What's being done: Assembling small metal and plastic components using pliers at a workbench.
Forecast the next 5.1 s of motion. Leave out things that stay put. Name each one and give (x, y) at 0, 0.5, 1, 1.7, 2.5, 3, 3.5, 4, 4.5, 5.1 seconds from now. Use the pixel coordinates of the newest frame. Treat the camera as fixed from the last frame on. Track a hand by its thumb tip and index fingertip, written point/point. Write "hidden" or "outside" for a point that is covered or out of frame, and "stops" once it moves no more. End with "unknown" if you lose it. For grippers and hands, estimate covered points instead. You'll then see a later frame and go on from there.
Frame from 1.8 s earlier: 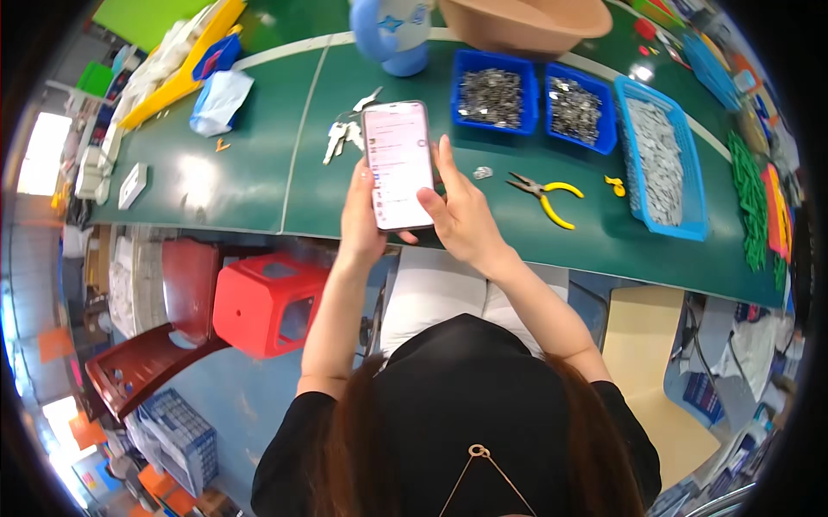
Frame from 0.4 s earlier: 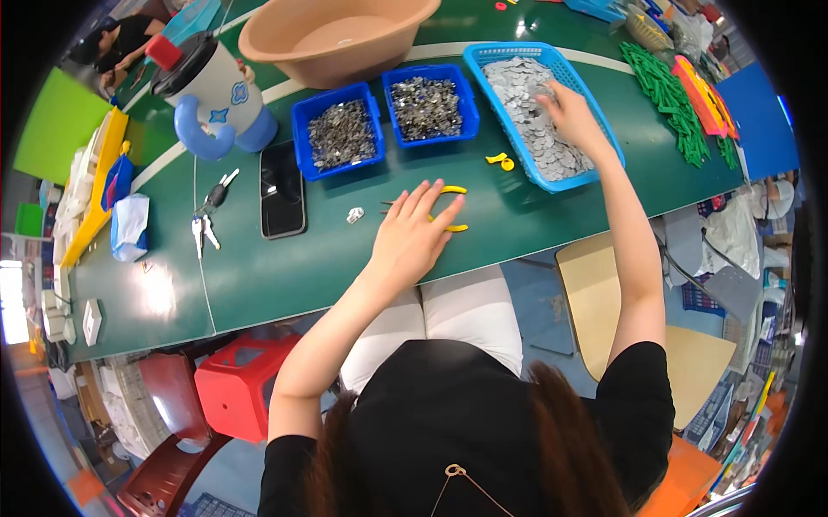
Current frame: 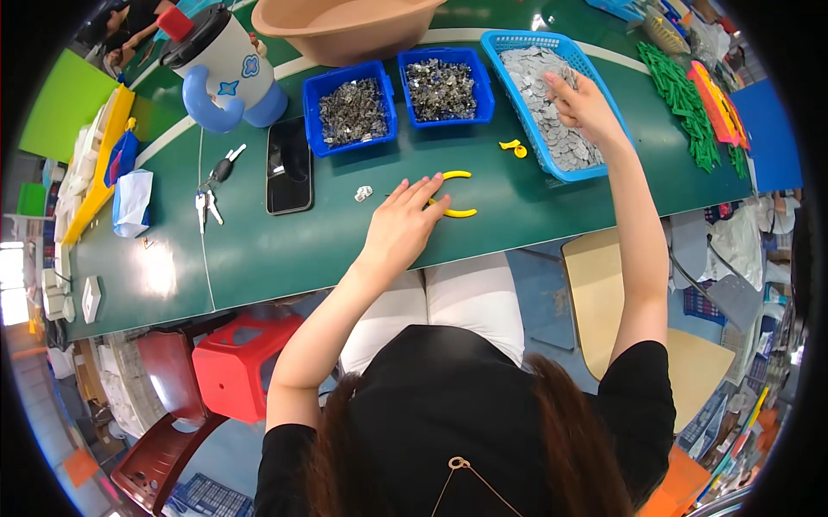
yellow-handled pliers: (437, 196) (437, 196) (437, 196) (437, 196) (437, 196) (437, 196) (437, 196) (437, 196) (437, 196) (425, 221)
small yellow plastic pieces: (514, 147) (514, 147) (504, 146) (501, 175) (547, 200) (539, 248) (516, 120) hidden hidden hidden
handful of flat grey pieces: (559, 88) (436, 155) stops
left hand: (433, 214)/(444, 198) (423, 235)/(433, 220) (425, 232)/(434, 217) (447, 253)/(461, 238) (498, 243)/(510, 230) (529, 238)/(542, 225) (348, 252)/(356, 236) (269, 280)/(269, 263) (370, 252)/(373, 239) (365, 200)/(363, 189)
right hand: (548, 76)/(549, 87) (434, 167)/(437, 154) (486, 164)/(485, 136) (513, 183)/(504, 173) (552, 198)/(554, 186) (550, 232)/(540, 225) (525, 96)/(510, 95) outside (481, 162)/(476, 164) (457, 236)/(452, 224)

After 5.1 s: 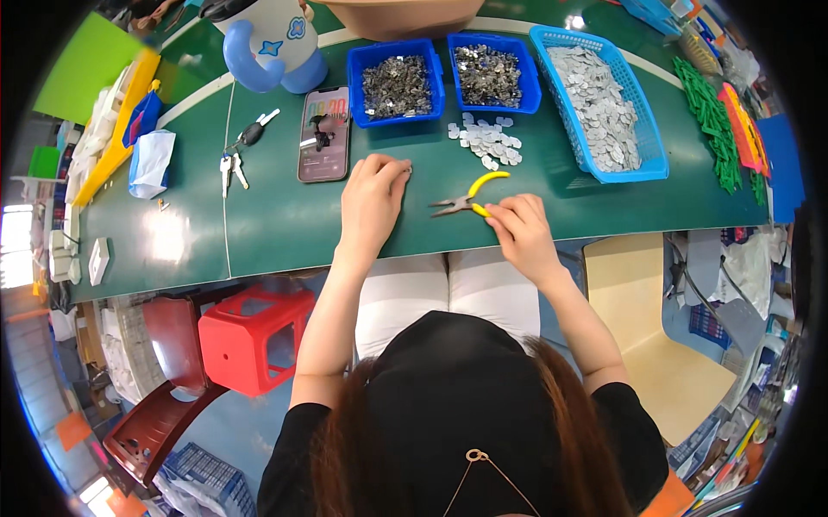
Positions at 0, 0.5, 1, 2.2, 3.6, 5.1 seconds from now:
yellow-handled pliers: (466, 203) (506, 199) stops
assembled grey and metal clip: (399, 174) (397, 176) (372, 190) stops
small metal clip part: hidden hidden hidden hidden (393, 90) (422, 189)
left hand: (404, 176)/(405, 164) (390, 184)/(391, 173) (363, 196)/(362, 187) (430, 214)/(436, 201) (431, 222)/(432, 205) (412, 194)/(416, 190)
right hand: (493, 223)/(491, 210) (529, 220)/(527, 208) (506, 201)/(503, 190) (421, 104)/(418, 93) (402, 93)/(399, 89) (430, 199)/(425, 183)

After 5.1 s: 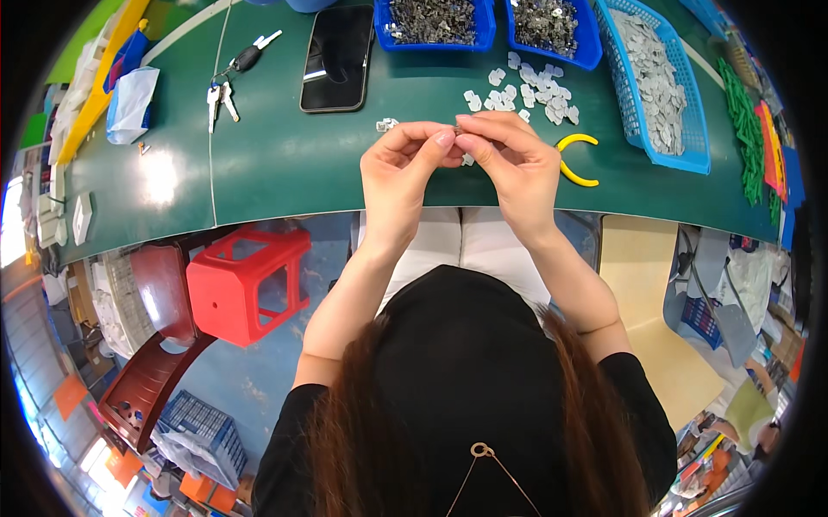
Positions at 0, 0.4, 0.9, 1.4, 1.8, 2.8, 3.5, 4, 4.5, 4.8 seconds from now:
assembled grey and metal clip: (387, 124) (387, 124) (387, 124) (387, 124) (387, 124) (387, 124) (387, 124) (387, 124) (399, 118) (440, 111)
single flat grey piece: (468, 159) (468, 160) (467, 161) (466, 162) (504, 184) (501, 144) (503, 156) (378, 142) hidden hidden
small metal clip part: (457, 131) (476, 147) (477, 148) (478, 145) (483, 140) (522, 145) hidden hidden hidden hidden
left hand: (445, 135)/(449, 131) (463, 157)/(467, 150) (468, 160)/(471, 148) (454, 171)/(456, 157) (469, 178)/(466, 162) (490, 148)/(488, 139) (492, 159)/(494, 151) (371, 145)/(370, 136) (392, 130)/(393, 121) (406, 110)/(440, 99)
right hand: (465, 144)/(461, 124) (487, 156)/(486, 144) (481, 155)/(482, 142) (486, 155)/(480, 145) (494, 147)/(488, 135) (535, 147)/(530, 131) (567, 149)/(563, 132) (550, 167)/(543, 153) (518, 187)/(513, 172) (534, 184)/(530, 170)

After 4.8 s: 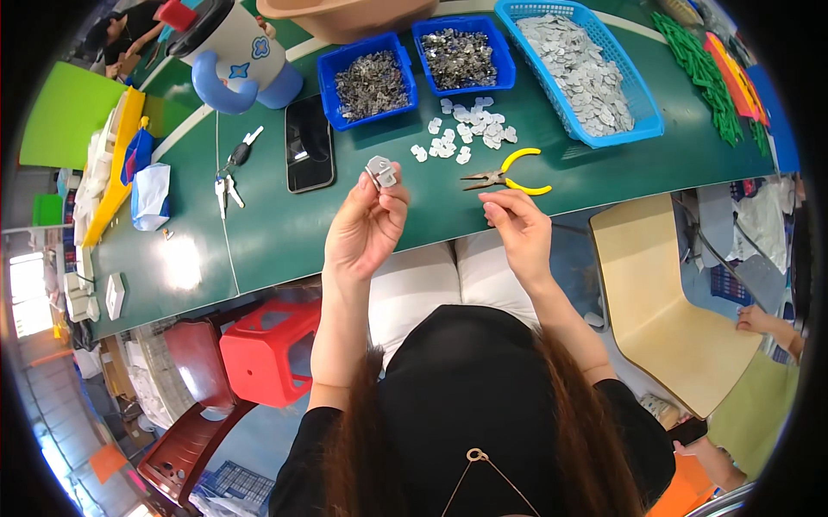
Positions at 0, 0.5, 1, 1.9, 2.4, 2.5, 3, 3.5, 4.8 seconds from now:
assembled grey and metal clip: (380, 172) (385, 172) (378, 191) stops
single flat grey piece: hidden hidden hidden (457, 188) (453, 227) (444, 225) (445, 198) (446, 195) (452, 198)
small metal clip part: hidden hidden hidden (472, 200) (481, 200) (478, 200) (452, 210) stops
left hand: (355, 178)/(378, 162) (378, 179)/(377, 177) (366, 194)/(368, 187) (448, 198)/(450, 178) (451, 236)/(458, 215) (450, 230)/(450, 215) (432, 206)/(433, 194) (434, 209)/(432, 190) (440, 218)/(440, 199)
right hand: (488, 207)/(483, 196) (515, 201)/(509, 190) (502, 201)/(493, 185) (480, 203)/(471, 186) (490, 202)/(480, 189) (487, 202)/(477, 189) (461, 215)/(453, 200) (457, 214)/(451, 201) (461, 217)/(459, 204)

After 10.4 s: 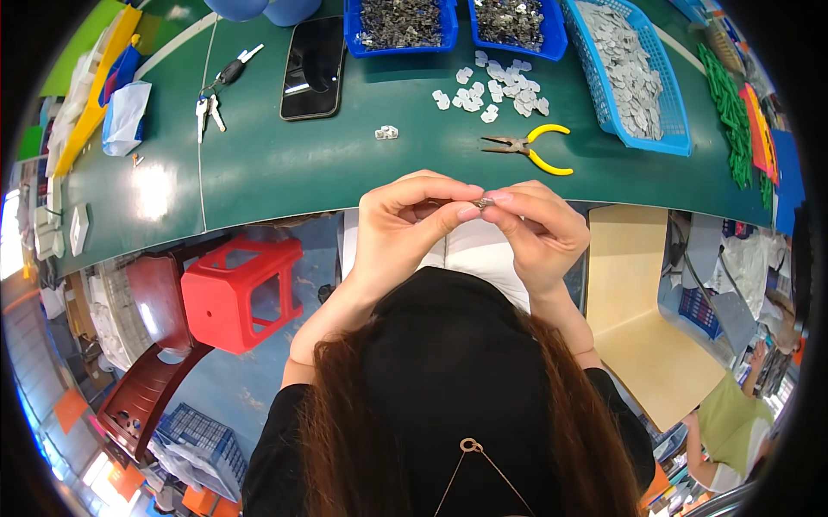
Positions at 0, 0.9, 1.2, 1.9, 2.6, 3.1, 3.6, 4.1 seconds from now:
single flat grey piece: (483, 202) (442, 221) (439, 210) (443, 209) (445, 206) (447, 204) (444, 206) (444, 219)
small metal clip part: (483, 204) (442, 224) (439, 213) (444, 211) (445, 209) (447, 207) (445, 208) (445, 222)
left hand: (469, 214)/(475, 191) (433, 227)/(435, 216) (429, 215)/(431, 209) (429, 212)/(424, 208) (432, 213)/(422, 208) (433, 211)/(420, 205) (433, 213)/(418, 206) (437, 228)/(434, 216)
right hand: (488, 210)/(496, 196) (451, 224)/(453, 217) (448, 215)/(453, 208) (449, 210)/(455, 208) (451, 208)/(463, 206) (457, 207)/(462, 202) (457, 209)/(460, 207) (459, 223)/(458, 217)

